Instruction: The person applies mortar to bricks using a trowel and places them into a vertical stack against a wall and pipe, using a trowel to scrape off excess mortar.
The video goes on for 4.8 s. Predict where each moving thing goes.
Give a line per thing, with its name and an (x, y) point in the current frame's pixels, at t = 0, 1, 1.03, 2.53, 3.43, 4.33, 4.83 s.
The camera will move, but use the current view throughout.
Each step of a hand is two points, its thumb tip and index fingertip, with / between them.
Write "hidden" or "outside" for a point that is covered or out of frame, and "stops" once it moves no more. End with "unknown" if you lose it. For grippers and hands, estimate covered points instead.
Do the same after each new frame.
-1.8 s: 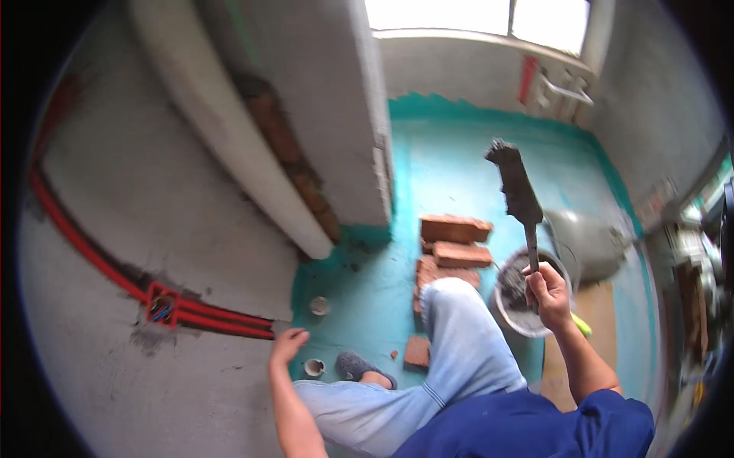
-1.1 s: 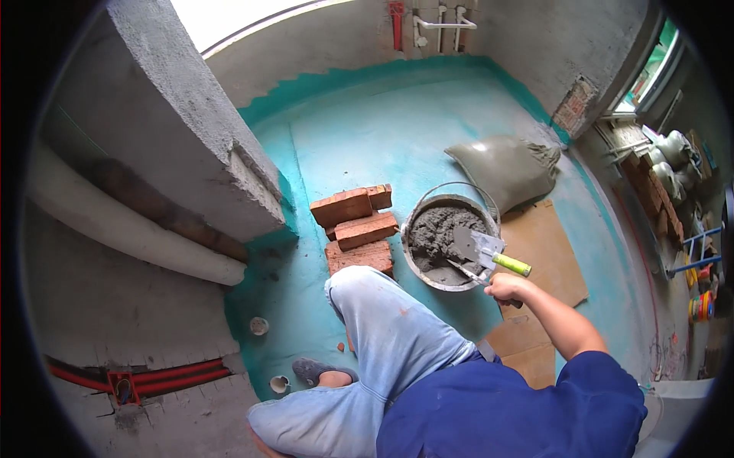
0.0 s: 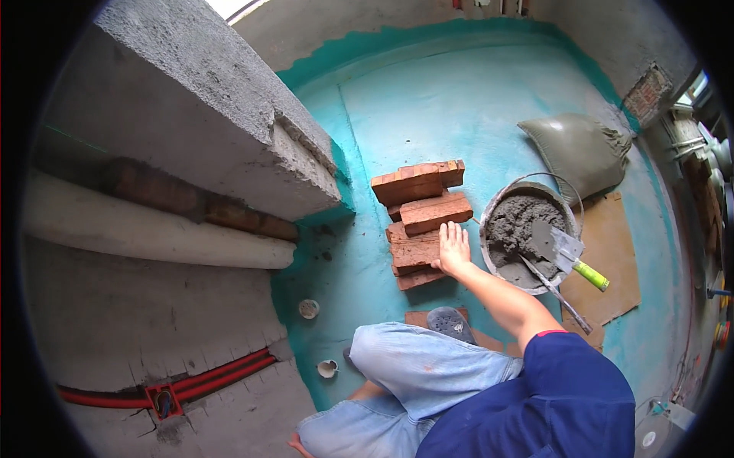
long metal brick trowel: (541, 278) hidden hidden (533, 273) (547, 268) (546, 236) (516, 247)
red clay brick: (436, 213) (451, 207) (450, 204) (461, 291) (440, 295) (475, 281) (483, 286)
left hand: (298, 421)/(292, 423) (296, 416)/(288, 421) (297, 417)/(290, 423) (415, 308)/(445, 269) (413, 304)/(431, 269) (426, 275)/(464, 251) (438, 268)/(479, 251)
right hand: (436, 263)/(446, 223) (421, 235)/(407, 219) (418, 232)/(406, 221) (554, 317)/(565, 305) (568, 278)/(580, 287) (572, 290)/(562, 303) (563, 301)/(567, 289)

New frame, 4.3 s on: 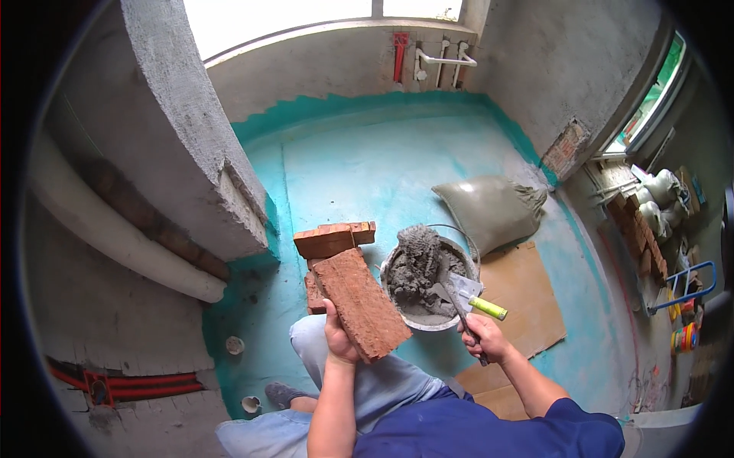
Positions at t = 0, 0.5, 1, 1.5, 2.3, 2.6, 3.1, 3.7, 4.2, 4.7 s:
long metal brick trowel: (442, 278) (410, 289) (465, 299) (451, 299) (441, 259) (449, 287) (452, 327) (432, 280) (452, 308) (441, 272)
red clay brick: (360, 303) (369, 306) (405, 288) (411, 289) (397, 288) (390, 288) (381, 284) (399, 294) (390, 300) (396, 309)
left hand: (323, 301)/(357, 285) (333, 297)/(369, 285) (373, 273)/(407, 265) (378, 273)/(412, 267) (365, 275)/(395, 265) (362, 275)/(393, 265) (353, 274)/(380, 258) (362, 279)/(393, 271) (357, 286)/(387, 280) (368, 294)/(387, 287)
right hand: (467, 319)/(460, 332) (455, 327)/(458, 317) (506, 338)/(508, 327) (479, 343)/(478, 330) (496, 290)/(493, 277) (511, 307)/(510, 294) (492, 369)/(491, 351) (465, 327)/(464, 313) (497, 325)/(494, 312) (495, 290)/(489, 276)

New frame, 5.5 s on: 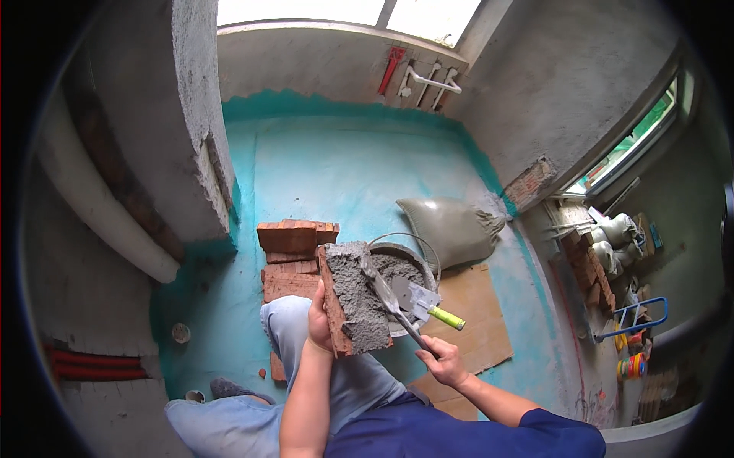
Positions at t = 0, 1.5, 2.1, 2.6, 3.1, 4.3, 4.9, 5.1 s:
long metal brick trowel: (393, 307) hidden hidden (392, 327) stops
left hand: (322, 281)/(352, 275) (63, 143)/(102, 127) unknown
right hand: (420, 352)/(420, 338) (124, 172)/(141, 79) unknown

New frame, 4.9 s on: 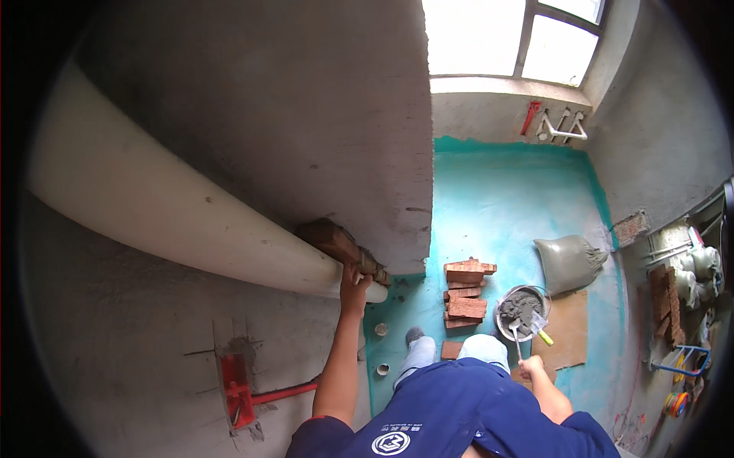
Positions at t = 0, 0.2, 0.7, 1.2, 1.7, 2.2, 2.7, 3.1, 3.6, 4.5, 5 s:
long metal brick trowel: (517, 341) (517, 341) (517, 341) (509, 345) (499, 323) (387, 302) (379, 271) (379, 272) (389, 285) (401, 302) (357, 256)
left hand: (369, 277)/(354, 260) (387, 324)/(380, 317) (349, 393)/(345, 393) (280, 260)/(268, 234) (312, 267)/(298, 245) (317, 245)/(313, 249) (317, 250)/(313, 256) (316, 251)/(313, 258) (316, 249)/(312, 258) (322, 251)/(312, 257) (367, 375)/(360, 381)
right hand: (519, 361)/(522, 366) (521, 366)/(522, 371) (529, 351)/(532, 350) (504, 355)/(506, 356) (506, 344)/(509, 350) (429, 305)/(443, 298) (419, 276)/(433, 271) (420, 277)/(433, 274) (429, 302)/(439, 300) (424, 339)/(433, 339) (409, 299)/(411, 289)

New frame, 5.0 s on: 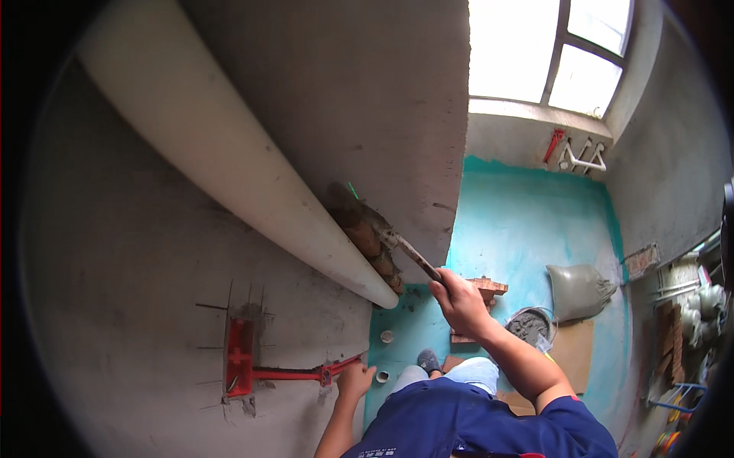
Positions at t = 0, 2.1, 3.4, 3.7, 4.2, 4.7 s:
long metal brick trowel: (392, 237) (395, 222) (518, 353) (499, 350) (508, 346) (532, 361)
left hand: (376, 366)/(367, 372) (371, 402)/(375, 407) (392, 435)/(387, 439) (404, 431)/(399, 439) (413, 414)/(408, 421) (416, 418)/(410, 423)
right hand: (435, 284)/(438, 276) (410, 286)/(416, 294) (525, 366)/(518, 376) (502, 367)/(490, 374) (515, 362)/(507, 371) (534, 372)/(527, 382)

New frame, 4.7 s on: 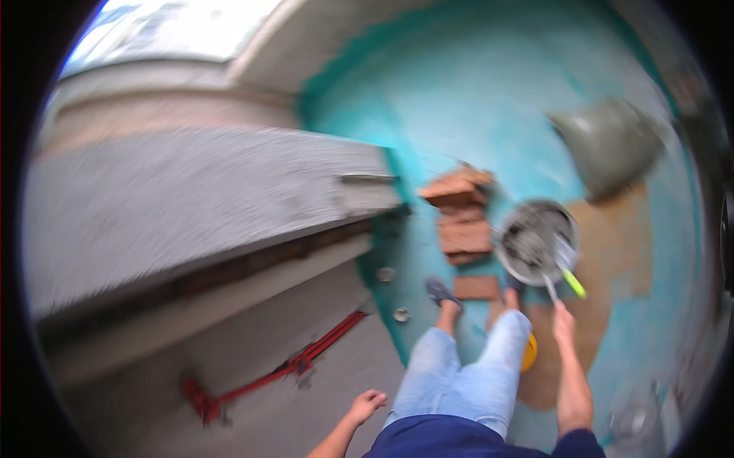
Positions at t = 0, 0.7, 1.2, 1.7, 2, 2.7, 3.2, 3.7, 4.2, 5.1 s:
long metal brick trowel: (548, 281) (202, 288) (179, 288) (199, 281) (406, 296) (547, 272) (530, 271) (525, 274) (543, 310) (535, 377)
red clay brick: (476, 287) (476, 287) (476, 287) (476, 287) (476, 287) (476, 287) (476, 287) (470, 289) (458, 307) (371, 440)
left hand: (383, 400)/(384, 401) (371, 375)/(375, 374) (375, 379)/(380, 380) (353, 362)/(359, 363) (369, 374)/(371, 381) (434, 323)/(435, 319) (467, 312)/(462, 289) (467, 296)/(469, 282) (455, 315)/(458, 297) (320, 427)/(388, 400)
right hand: (552, 299)/(546, 312) (240, 322)/(266, 318) (197, 302)/(204, 290) (231, 318)/(243, 309) (433, 339)/(449, 343) (564, 299)/(569, 310) (545, 289)/(546, 304) (533, 296)/(526, 312) (542, 343)/(527, 356) (523, 434)/(498, 425)

